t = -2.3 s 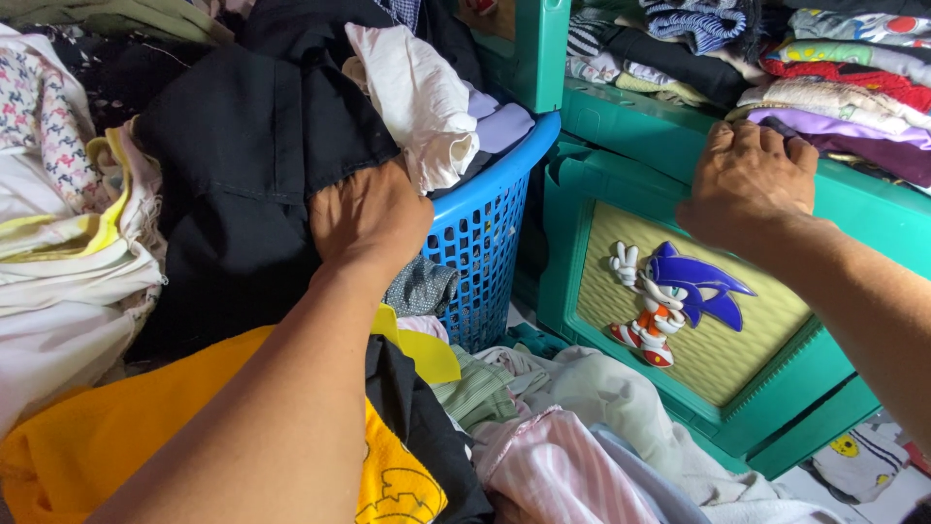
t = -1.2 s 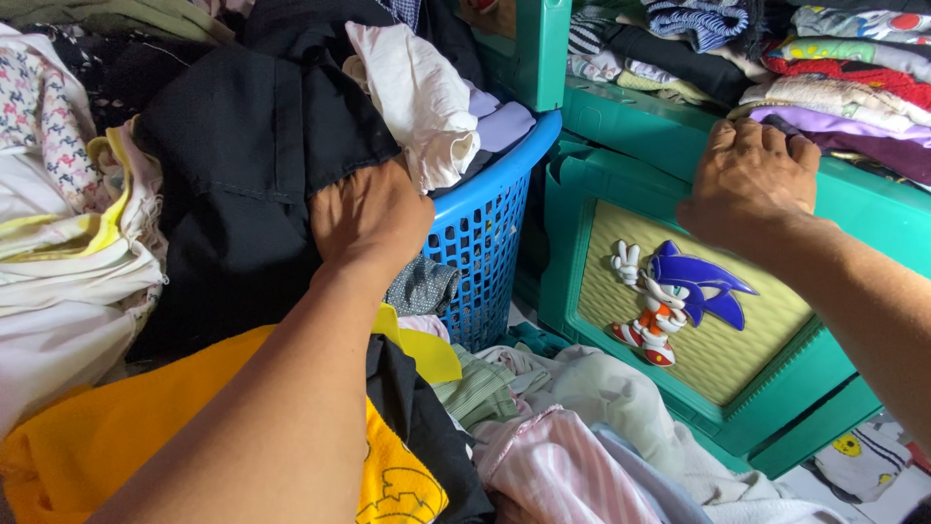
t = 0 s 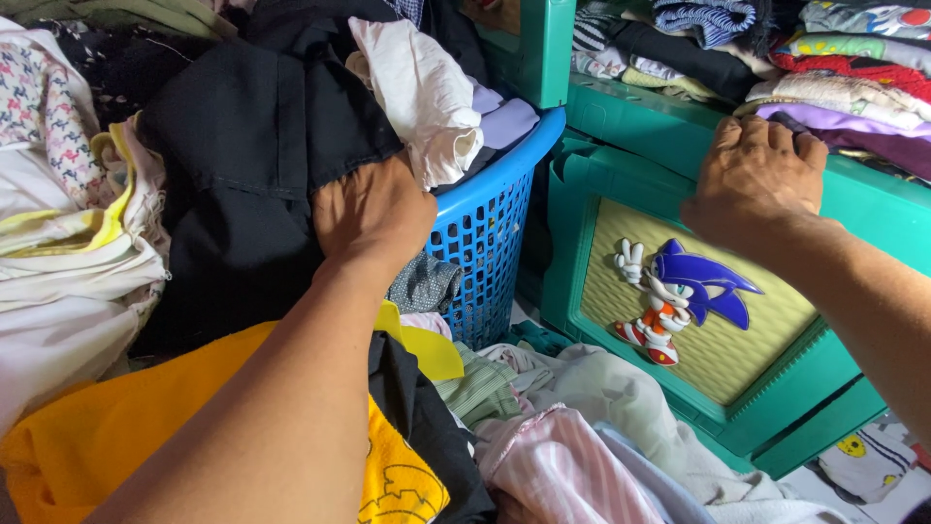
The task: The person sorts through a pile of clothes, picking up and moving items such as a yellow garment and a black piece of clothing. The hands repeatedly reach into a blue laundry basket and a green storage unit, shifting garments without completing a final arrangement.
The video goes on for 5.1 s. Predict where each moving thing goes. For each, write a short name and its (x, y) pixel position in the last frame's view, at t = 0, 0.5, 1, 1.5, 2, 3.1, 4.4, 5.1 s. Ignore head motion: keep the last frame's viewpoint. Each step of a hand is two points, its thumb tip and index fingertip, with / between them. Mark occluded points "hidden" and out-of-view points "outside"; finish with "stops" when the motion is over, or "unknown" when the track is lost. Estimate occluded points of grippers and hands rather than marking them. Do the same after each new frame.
left hand: (404, 193)/(409, 198) (408, 193)/(409, 197) (408, 194)/(409, 194) (408, 194)/(409, 199) (409, 193)/(410, 198) (408, 184)/(411, 200) (417, 181)/(407, 187) (403, 169)/(405, 181)
right hand: (695, 200)/(731, 143) (693, 202)/(733, 139) (697, 198)/(734, 142) (701, 198)/(734, 142) (697, 201)/(734, 141) (638, 191)/(686, 140) (465, 269)/(440, 163) (472, 266)/(444, 178)

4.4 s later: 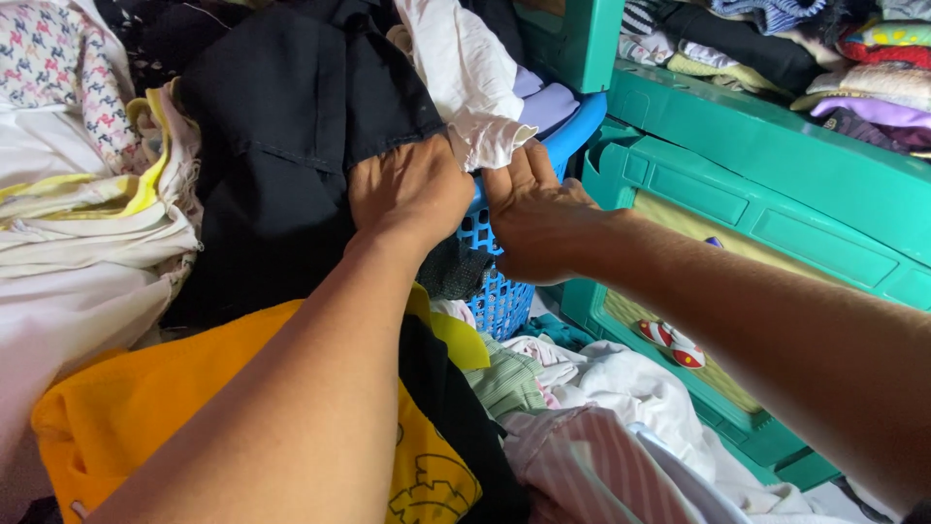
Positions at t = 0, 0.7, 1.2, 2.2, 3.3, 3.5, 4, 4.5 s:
white garment: (470, 76) (470, 76) (470, 76) (470, 76) (470, 76) (473, 85) (486, 96) (483, 113)
left hand: (454, 169)/(441, 175) (440, 156)/(440, 169) (439, 156)/(439, 169) (438, 151)/(437, 170) (459, 134)/(449, 163) (465, 122)/(457, 147) (450, 141)/(459, 146) (467, 235)/(446, 169)
right hand: (498, 261)/(478, 150) (504, 258)/(480, 167) (507, 252)/(481, 171) (510, 253)/(478, 175) (505, 251)/(482, 182) (505, 250)/(484, 178) (504, 249)/(476, 154) (481, 261)/(481, 193)

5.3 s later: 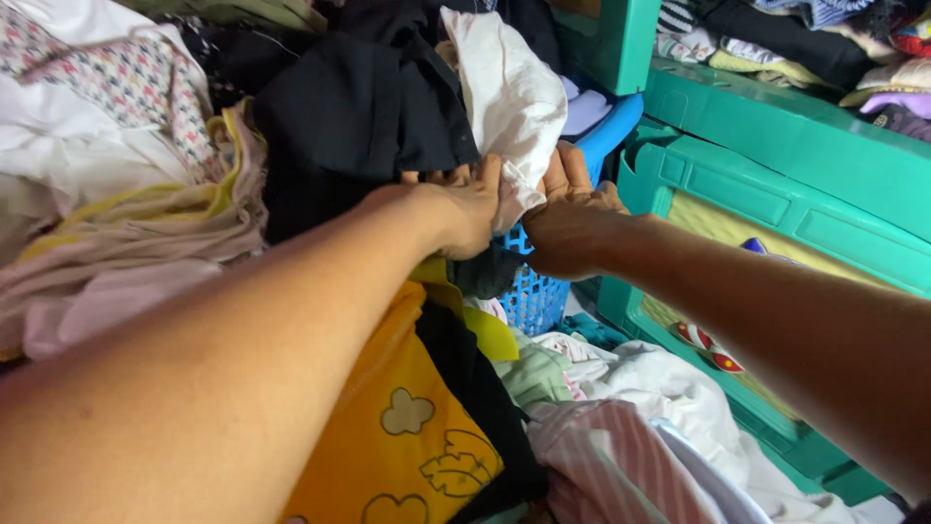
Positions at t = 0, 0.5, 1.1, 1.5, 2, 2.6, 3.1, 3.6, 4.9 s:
right hand: (529, 256)/(533, 202) (525, 252)/(515, 180) (518, 257)/(505, 173) (514, 259)/(510, 178) (514, 257)/(510, 175) (516, 259)/(510, 176) (516, 257)/(509, 176) (516, 259)/(510, 174) (516, 252)/(506, 180)

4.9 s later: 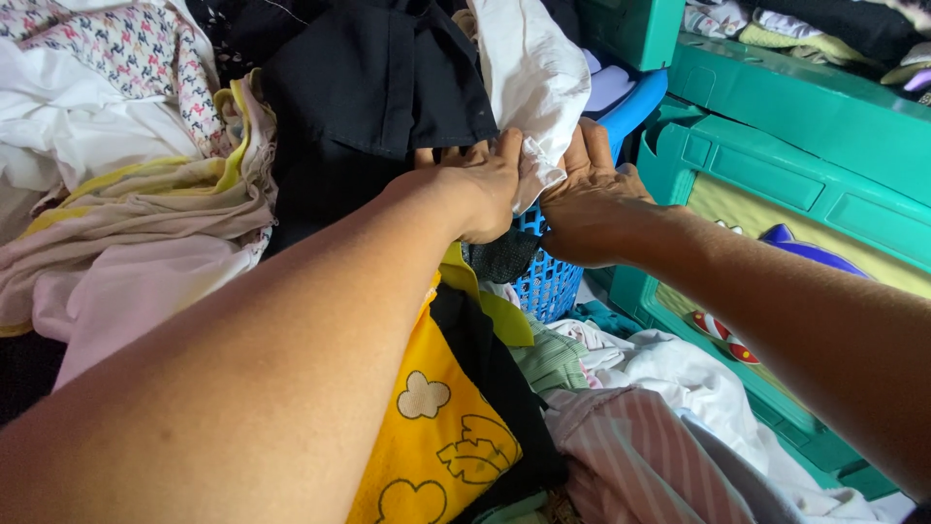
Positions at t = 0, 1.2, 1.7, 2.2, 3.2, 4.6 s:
white garment: (535, 84) (535, 84) (535, 84) (535, 84) (540, 65) (545, 81)
left hand: (489, 201)/(508, 151) (491, 211)/(509, 153) (492, 203)/(509, 148) (492, 199)/(509, 147) (498, 193)/(524, 168) (477, 219)/(499, 201)

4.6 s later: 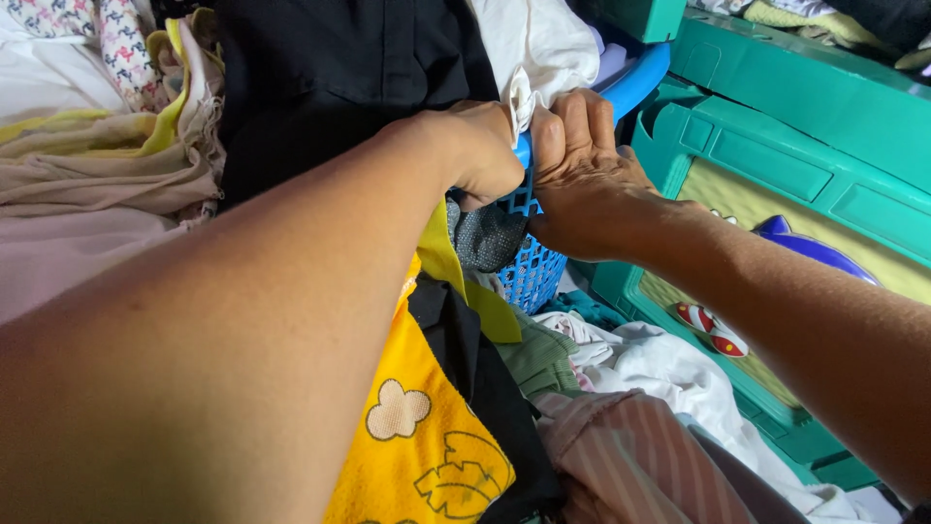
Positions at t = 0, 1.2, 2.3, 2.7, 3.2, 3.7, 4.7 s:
left hand: (460, 202)/(485, 182) (471, 194)/(498, 166) (481, 203)/(496, 187) (499, 189)/(504, 176) (519, 172)/(513, 163) (536, 154)/(519, 148) (537, 153)/(520, 152)

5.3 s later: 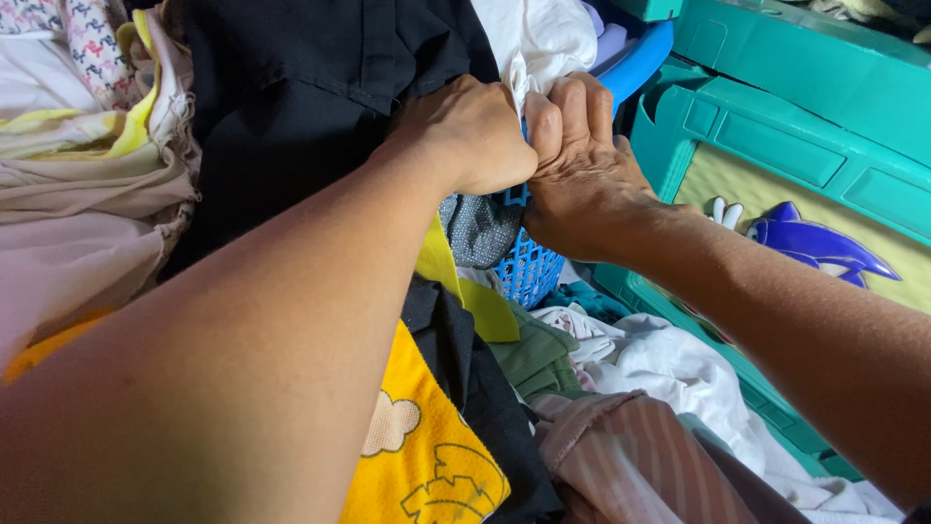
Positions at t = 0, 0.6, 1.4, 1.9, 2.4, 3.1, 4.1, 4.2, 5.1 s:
white garment: (538, 32) (538, 32) (538, 32) (538, 32) (538, 32) (538, 32) outside outside (561, 9)
black garment: (332, 83) (332, 83) (332, 83) (332, 83) (332, 83) (332, 83) (330, 50) (333, 56) (343, 64)
blue laundry basket: (525, 195) (526, 195) (525, 194) (525, 194) (525, 189) (537, 173) (545, 171) (544, 171) (546, 180)
left hand: (525, 145)/(511, 139) (533, 138)/(516, 136) (519, 139)/(509, 135) (517, 145)/(511, 119) (494, 163)/(497, 153) (493, 186)/(497, 173) (513, 155)/(563, 52) (521, 154)/(553, 77) (540, 133)/(543, 106)
right hand: (524, 200)/(523, 103) (527, 199)/(521, 102) (524, 200)/(523, 100) (523, 198)/(523, 100) (531, 213)/(525, 105) (546, 207)/(570, 118) (545, 204)/(554, 98) (549, 201)/(551, 98) (547, 203)/(541, 97)

